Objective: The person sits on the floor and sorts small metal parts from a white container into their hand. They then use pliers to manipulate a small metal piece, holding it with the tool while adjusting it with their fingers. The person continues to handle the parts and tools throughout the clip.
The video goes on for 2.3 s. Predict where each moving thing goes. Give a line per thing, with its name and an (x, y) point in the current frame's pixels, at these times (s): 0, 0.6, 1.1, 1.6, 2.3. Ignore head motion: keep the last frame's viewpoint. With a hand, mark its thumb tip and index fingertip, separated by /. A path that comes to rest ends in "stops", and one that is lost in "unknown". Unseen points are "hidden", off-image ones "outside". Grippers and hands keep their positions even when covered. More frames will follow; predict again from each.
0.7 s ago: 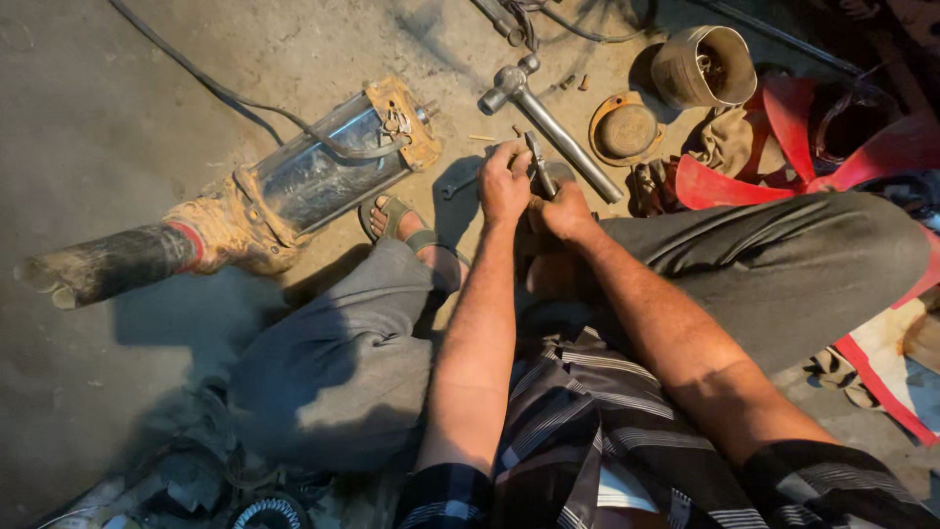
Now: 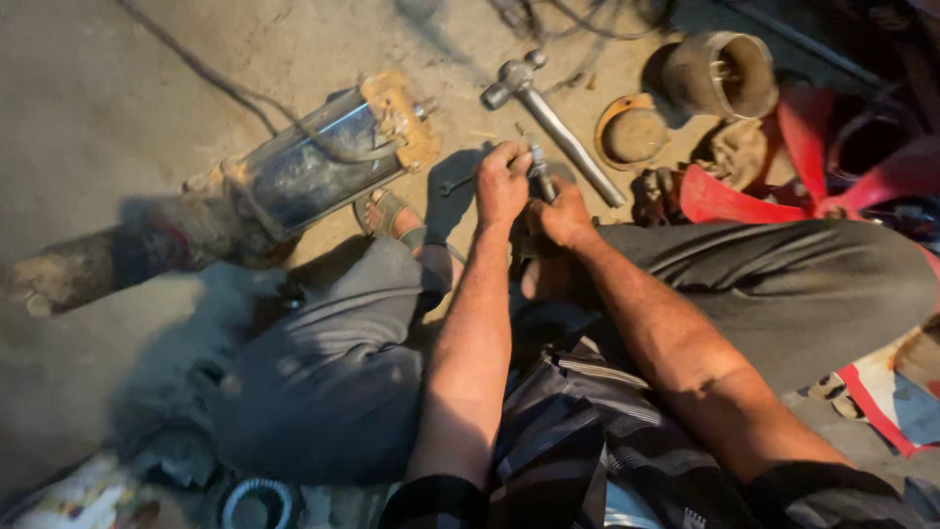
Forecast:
metal pliers: (542, 175) (576, 155) (578, 162) (570, 186) (534, 162)
small thin metal pin: (521, 137) (522, 157) (523, 182) (504, 203) (419, 99)
left hand: (528, 154)/(522, 147) (516, 131)/(514, 138) (530, 192)/(531, 175) (509, 208)/(502, 200) (407, 111)/(408, 98)
right hand: (534, 201)/(539, 185) (558, 181)/(556, 165) (560, 196)/(568, 175) (541, 224)/(542, 211) (547, 195)/(558, 161)

